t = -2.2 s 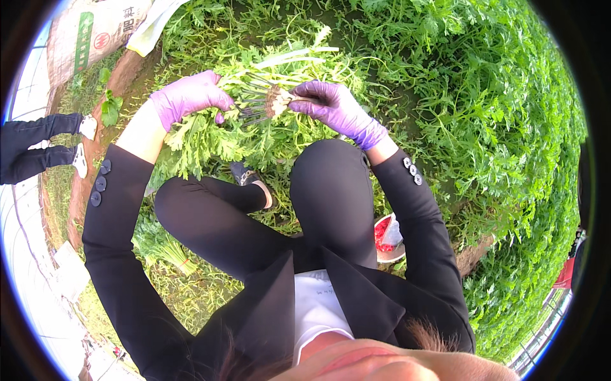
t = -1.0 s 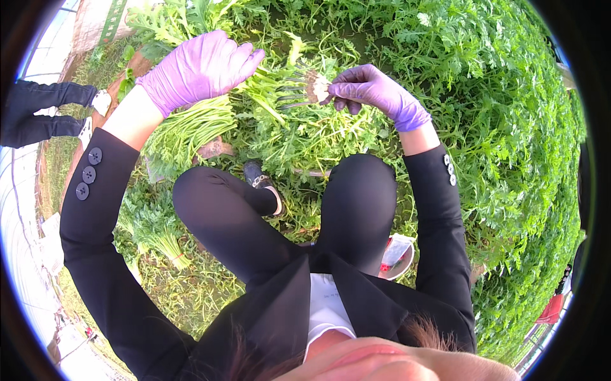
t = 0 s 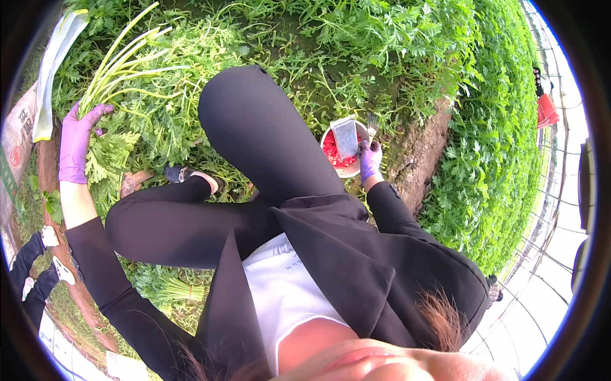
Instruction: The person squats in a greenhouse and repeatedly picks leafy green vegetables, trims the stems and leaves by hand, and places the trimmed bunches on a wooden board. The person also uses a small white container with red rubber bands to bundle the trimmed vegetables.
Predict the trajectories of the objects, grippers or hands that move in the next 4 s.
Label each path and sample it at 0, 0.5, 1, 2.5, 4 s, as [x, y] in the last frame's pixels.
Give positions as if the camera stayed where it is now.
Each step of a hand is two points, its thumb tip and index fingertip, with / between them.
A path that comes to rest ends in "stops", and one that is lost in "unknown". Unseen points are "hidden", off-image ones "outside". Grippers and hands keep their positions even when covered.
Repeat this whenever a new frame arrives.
bunch of leafy green stems: [100, 100] [114, 94] [91, 122] [75, 128] [90, 103]
left hand: [101, 103]/[96, 95] [115, 87]/[117, 80] [94, 118]/[93, 111] [72, 123]/[85, 108] [95, 99]/[98, 86]
right hand: [363, 140]/[367, 138] [219, 17]/[215, 14] [142, 27]/[151, 18] [206, 24]/outside [99, 52]/[100, 63]

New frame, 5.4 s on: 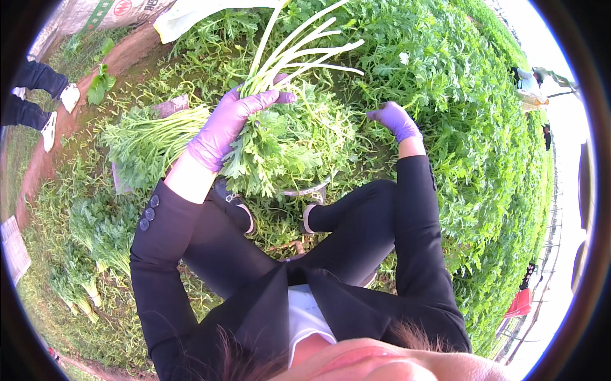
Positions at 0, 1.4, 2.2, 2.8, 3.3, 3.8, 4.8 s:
bunch of leafy green stems: [263, 90] [230, 33] [226, 31] [152, 135] hidden hidden hidden
left hand: [279, 93]/[286, 80] [313, 45]/[316, 33] [262, 33]/[276, 30] [183, 122]/[179, 113] [195, 120]/[191, 106] [198, 123]/[191, 107] [201, 128]/[194, 110]
right hand: [362, 98]/[365, 95] [353, 82]/[334, 75] [301, 107]/[297, 97] [208, 142]/[210, 134] [229, 67]/[232, 62] outside [202, 55]/[215, 56]

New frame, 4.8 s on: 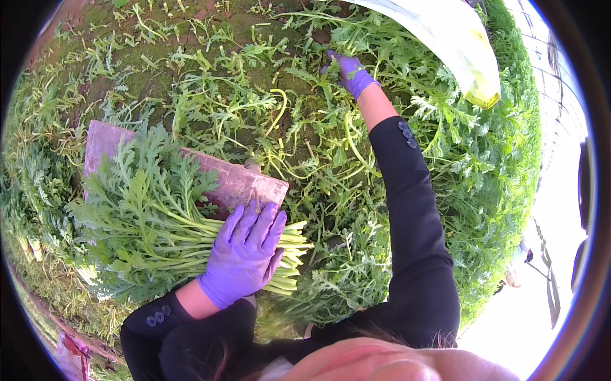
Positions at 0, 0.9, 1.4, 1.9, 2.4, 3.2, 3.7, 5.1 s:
bunch of leafy green stems: [355, 40] [348, 26] [313, 11] [409, 237] [413, 353] [402, 365] stops
left hand: [276, 253]/[283, 215] [278, 253]/[283, 217] [279, 253]/[284, 217] [345, 280]/[398, 261] [381, 332]/[420, 343] [380, 380]/[386, 354] [396, 376]/[408, 357] [394, 380]/[407, 359]
right hand: [325, 50]/[334, 62] [333, 35]/[336, 35] [276, 43]/[275, 34] [404, 297]/[403, 300] [437, 373]/[436, 363] [429, 364]/[440, 350] [440, 323]/[450, 303] [415, 365]/[426, 340]

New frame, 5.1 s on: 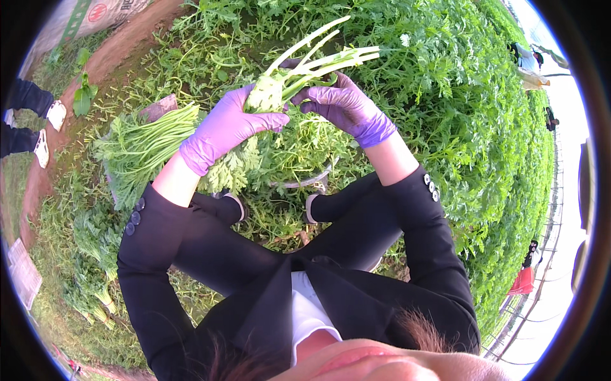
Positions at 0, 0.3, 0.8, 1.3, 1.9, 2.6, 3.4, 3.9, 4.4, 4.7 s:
bunch of leafy green stems: [269, 97] [280, 100] [268, 92] [275, 100] [271, 93] [265, 90] [295, 101] [264, 95] [280, 106] [279, 97]
left hand: [286, 119]/[284, 95] [296, 120]/[300, 111] [284, 107]/[279, 88] [286, 113]/[274, 91] [269, 105]/[263, 83] [235, 112]/[256, 73] [274, 117]/[281, 94] [281, 109]/[282, 91] [293, 120]/[293, 111] [297, 110]/[304, 98]
right hand: [310, 96]/[300, 75] [315, 88]/[314, 83] [334, 75]/[344, 54] [335, 73]/[321, 74] [353, 55]/[350, 57] [371, 82]/[367, 52] [372, 59]/[384, 43] [364, 90]/[361, 70] [385, 54]/[391, 47] [332, 104]/[332, 75]

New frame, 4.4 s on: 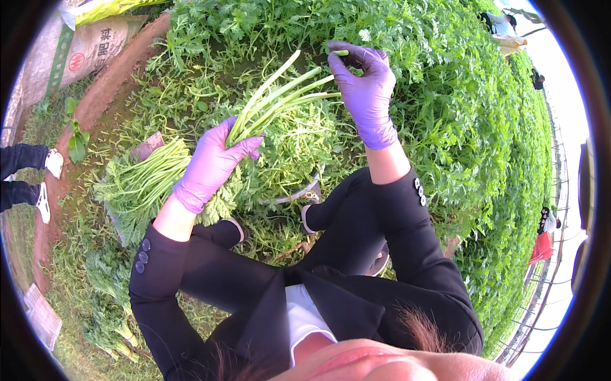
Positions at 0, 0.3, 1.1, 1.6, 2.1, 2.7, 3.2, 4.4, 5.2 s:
bunch of leafy green stems: [245, 129] [240, 121] [269, 121] [259, 122] [273, 120] [280, 95] [203, 77] [231, 73] [221, 85]
left hand: [259, 140]/[259, 131] [258, 131]/[264, 117] [285, 154]/[285, 124] [275, 147]/[271, 119] [282, 158]/[280, 127] [256, 106]/[233, 113] [220, 60]/[233, 45] [282, 97]/[247, 75] [284, 99]/[284, 90]
right hand: [335, 55]/[340, 47] [295, 117]/[294, 87] [297, 62]/[282, 54] [344, 43]/[332, 30] [306, 55]/[294, 52] [286, 30]/[283, 24] [326, 121]/[306, 117] [294, 112]/[300, 105] [296, 119]/[305, 102]

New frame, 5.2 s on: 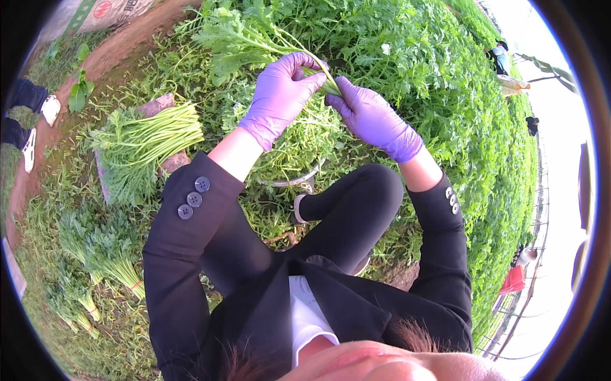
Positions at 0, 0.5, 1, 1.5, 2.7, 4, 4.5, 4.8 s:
bunch of leafy green stems: [267, 52] [366, 72] [154, 129] hidden hidden hidden hidden hidden
bunch of leafy green stems: hidden hidden hidden hidden [196, 24] [220, 30] [243, 83] [260, 86]
left hand: [322, 79]/[323, 71] [295, 143]/[278, 135] [114, 101]/[110, 94] [170, 122]/[168, 112] [174, 138]/[174, 123] [173, 134]/[172, 121] [210, 81]/[222, 49] [213, 90]/[231, 61]
right hand: [328, 98]/[336, 87] [397, 66]/[405, 63] [183, 123]/[183, 116] [224, 56]/[225, 57] [191, 31]/[204, 23] [219, 45]/[224, 48] [285, 109]/[282, 105] [314, 123]/[313, 109]

